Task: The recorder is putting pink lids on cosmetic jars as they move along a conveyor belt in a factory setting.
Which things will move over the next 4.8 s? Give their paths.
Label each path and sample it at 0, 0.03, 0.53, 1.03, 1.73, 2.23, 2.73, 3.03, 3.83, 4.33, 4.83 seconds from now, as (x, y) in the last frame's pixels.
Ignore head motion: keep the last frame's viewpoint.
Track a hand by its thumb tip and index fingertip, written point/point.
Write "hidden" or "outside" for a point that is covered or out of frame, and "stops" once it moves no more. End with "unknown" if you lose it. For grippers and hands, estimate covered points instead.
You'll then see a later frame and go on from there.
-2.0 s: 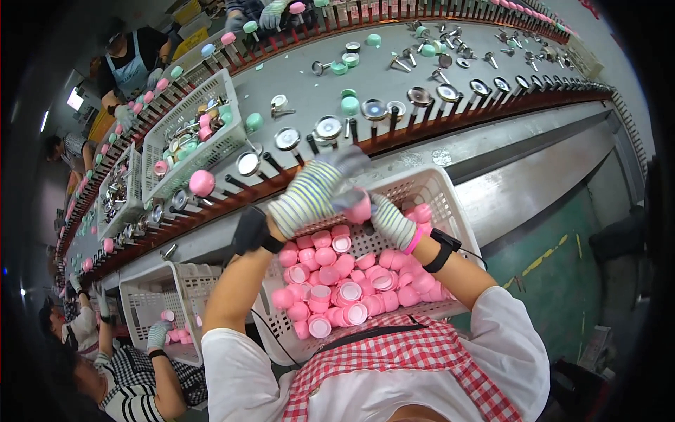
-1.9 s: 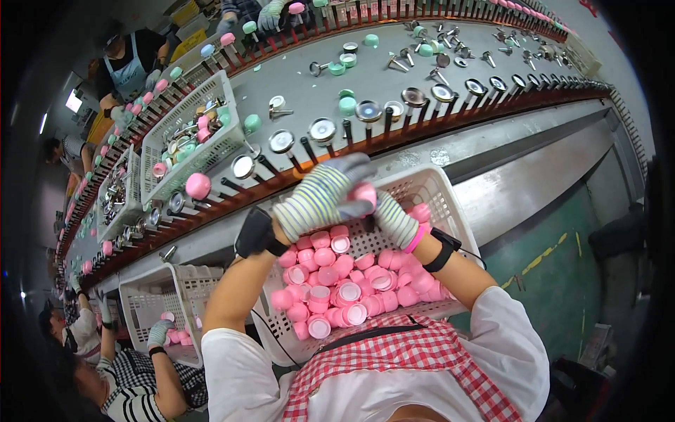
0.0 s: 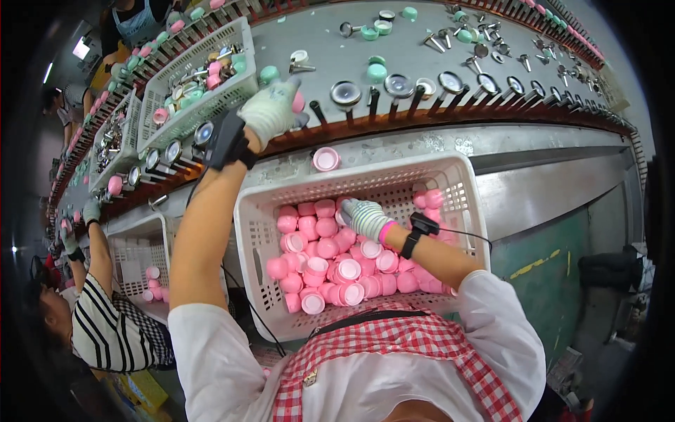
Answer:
pink lid: (296, 102) (288, 102) (236, 113) (151, 157) stops
pink lid: hidden hidden (362, 215) (381, 210) (572, 88) (446, 72) (371, 82) (312, 105) (70, 222) stops
pink lid: hidden hidden hidden hidden (396, 221) (401, 217) (404, 211) (408, 201) (441, 206) (423, 172) (421, 65)
left hand: (301, 119)/(294, 89) (298, 120)/(289, 90) (245, 116)/(230, 102) (366, 209)/(373, 167) (425, 96)/(421, 60) (376, 100)/(386, 67) (357, 92)/(338, 85) (318, 77)/(298, 86) (396, 219)/(408, 171) (403, 179)/(395, 130) (378, 149)/(371, 119)
right hand: (341, 217)/(344, 210) (342, 216)/(345, 209) (362, 214)/(363, 209) (367, 207)/(362, 196) (377, 207)/(365, 202) (375, 215)/(361, 209) (380, 212)/(368, 206) (384, 202)/(373, 197) (392, 181)/(382, 174) (393, 176)/(406, 137) (410, 67)/(424, 50)

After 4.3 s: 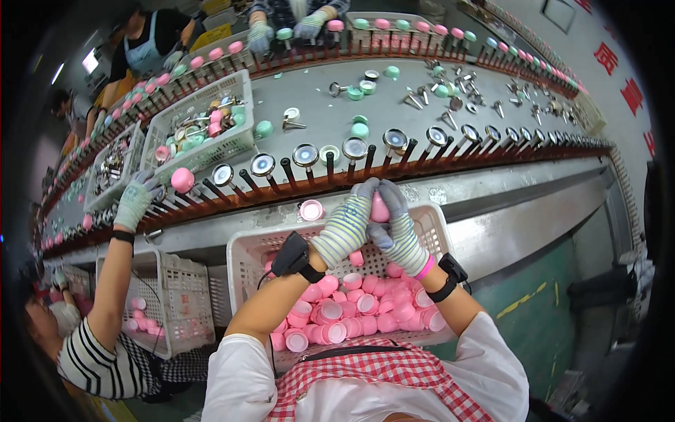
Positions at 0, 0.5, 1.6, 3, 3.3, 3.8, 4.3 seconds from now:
pink lid: (379, 207) (384, 128) (287, 151) (76, 227) stops
pink lid: hidden hidden (334, 256) (448, 126) (386, 140) (328, 153) (275, 161)
left hand: (381, 226)/(373, 183) (359, 200)/(353, 174) (342, 259)/(342, 252) (313, 189)/(301, 157) (290, 188)/(274, 161) (343, 163)/(344, 154) (303, 166)/(306, 153)
right hand: (370, 223)/(381, 188) (388, 126)/(401, 109) (302, 178)/(291, 151) (441, 120)/(454, 115) (395, 148)/(394, 124) (352, 161)/(342, 137) (312, 172)/(299, 145)

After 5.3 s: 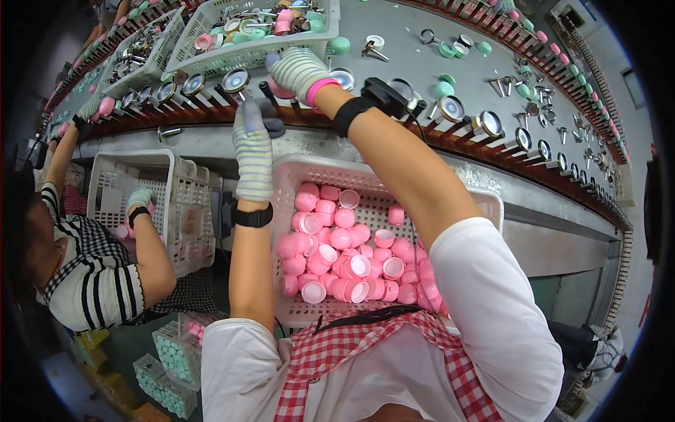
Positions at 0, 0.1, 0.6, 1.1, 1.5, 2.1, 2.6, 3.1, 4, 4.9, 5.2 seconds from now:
pink lid: (281, 87) (253, 87) (61, 138) (61, 138) (61, 138) (61, 138) (61, 138) (61, 138) (61, 138) hidden hidden
pink lid: hidden hidden hidden (482, 229) (490, 116) (391, 102) (287, 99) (69, 127) stops
pink lid: hidden hidden hidden hidden hidden hidden hidden hidden (481, 229) (419, 99) (371, 88)
left hand: (248, 101)/(270, 106) (275, 130)/(285, 135) (317, 201)/(304, 192) (392, 139)/(390, 115) (427, 129)/(430, 108) (382, 120)/(379, 106) (335, 130)/(331, 125) (340, 136)/(336, 131) (400, 176)/(405, 150) (399, 128)/(399, 101) (372, 119)/(365, 105)
right hand: (267, 63)/(279, 68) (266, 81)/(273, 73) (333, 228)/(334, 208) (391, 198)/(392, 168) (444, 114)/(440, 86) (380, 111)/(372, 87) (319, 97)/(310, 74) (320, 169)/(315, 149) (424, 185)/(404, 173) (403, 114)/(399, 77) (365, 103)/(361, 73)

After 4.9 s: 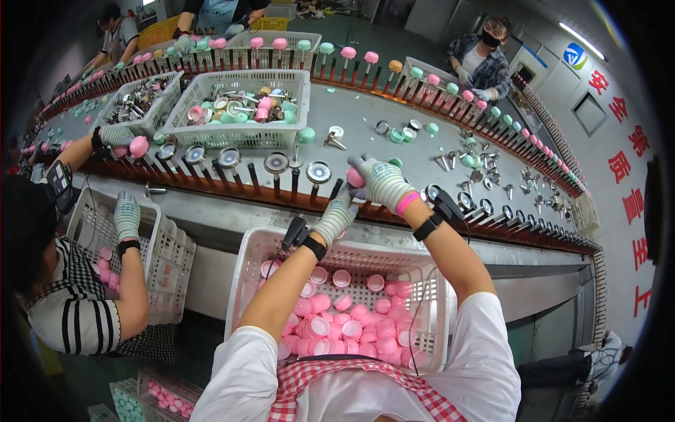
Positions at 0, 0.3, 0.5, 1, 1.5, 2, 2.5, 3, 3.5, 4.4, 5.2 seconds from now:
pink lid: (356, 177) (329, 171) (175, 143) stops
pink lid: hidden hidden hidden hidden (448, 242) (487, 222) (424, 181) (360, 177) (211, 147) stops
pink lid: hidden hidden hidden hidden hidden hidden hidden hidden hidden (389, 264) (392, 188)
left hand: (357, 206)/(357, 183) (334, 198)/(328, 186) (321, 204)/(315, 196) (328, 209)/(323, 206) (390, 255)/(392, 229) (392, 247)/(395, 219) (387, 208)/(389, 189) (347, 201)/(346, 185) (333, 209)/(330, 203) (400, 247)/(396, 239) (383, 212)/(387, 190)
right hand: (359, 193)/(356, 162) (328, 185)/(327, 159) (309, 211)/(306, 191) (339, 294)/(335, 282) (407, 241)/(385, 237) (426, 218)/(418, 211) (393, 196)/(393, 170) (352, 190)/(346, 167) (317, 283)/(312, 278) (401, 254)/(394, 240) (395, 205)/(392, 177)

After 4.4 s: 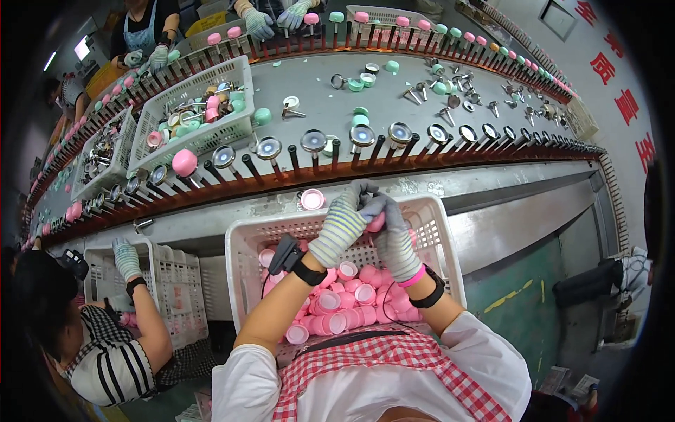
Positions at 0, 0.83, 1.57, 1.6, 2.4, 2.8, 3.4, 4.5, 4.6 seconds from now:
pink lid: (376, 220) (357, 140) (295, 145) stops
pink lid: hidden hidden hidden hidden (407, 196) (460, 117) (402, 128) (300, 146) (289, 150)
left hand: (380, 201)/(374, 193) (358, 167)/(356, 143) (333, 182)/(330, 175) (333, 182)/(330, 175) (339, 185)/(337, 170) (340, 186)/(333, 159) (337, 185)/(333, 178) (257, 138)/(265, 130) (241, 146)/(248, 139)
right hand: (384, 207)/(373, 194) (365, 157)/(352, 128) (340, 275)/(337, 263) (341, 277)/(338, 264) (400, 202)/(409, 178) (453, 114)/(464, 101) (402, 141)/(398, 116) (283, 133)/(289, 131) (273, 130)/(280, 130)

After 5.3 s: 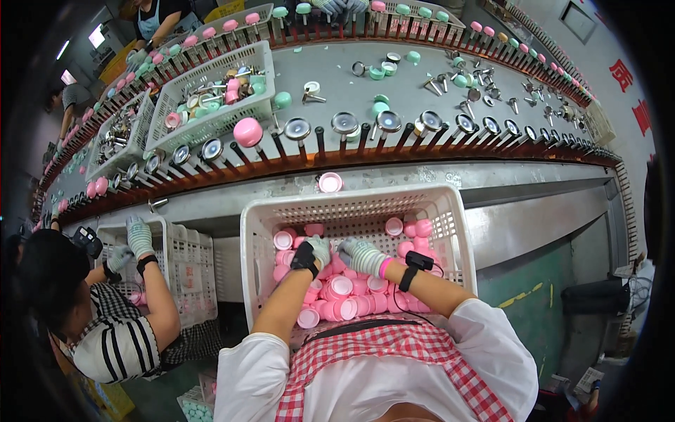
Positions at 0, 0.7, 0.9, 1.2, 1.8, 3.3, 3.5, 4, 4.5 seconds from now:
pink lid: hidden (387, 176) (405, 112) (347, 120) (284, 132) (168, 155) stops
pink lid: hidden hidden hidden hidden hidden (424, 118) (409, 121) (373, 118) (373, 118)
left hand: (330, 246)/(326, 243) (370, 180)/(382, 178) (382, 148)/(384, 141) (359, 160)/(360, 136) (317, 165)/(314, 159) (340, 169)/(339, 152) (341, 167)/(339, 152) (341, 164)/(338, 151) (336, 167)/(335, 156)
right hand: (342, 253)/(344, 249) (380, 188)/(385, 155) (396, 117)/(406, 94) (357, 138)/(349, 108) (306, 154)/(293, 122) (421, 130)/(420, 104) (408, 134)/(407, 109) (362, 260)/(360, 248) (369, 223)/(364, 196)

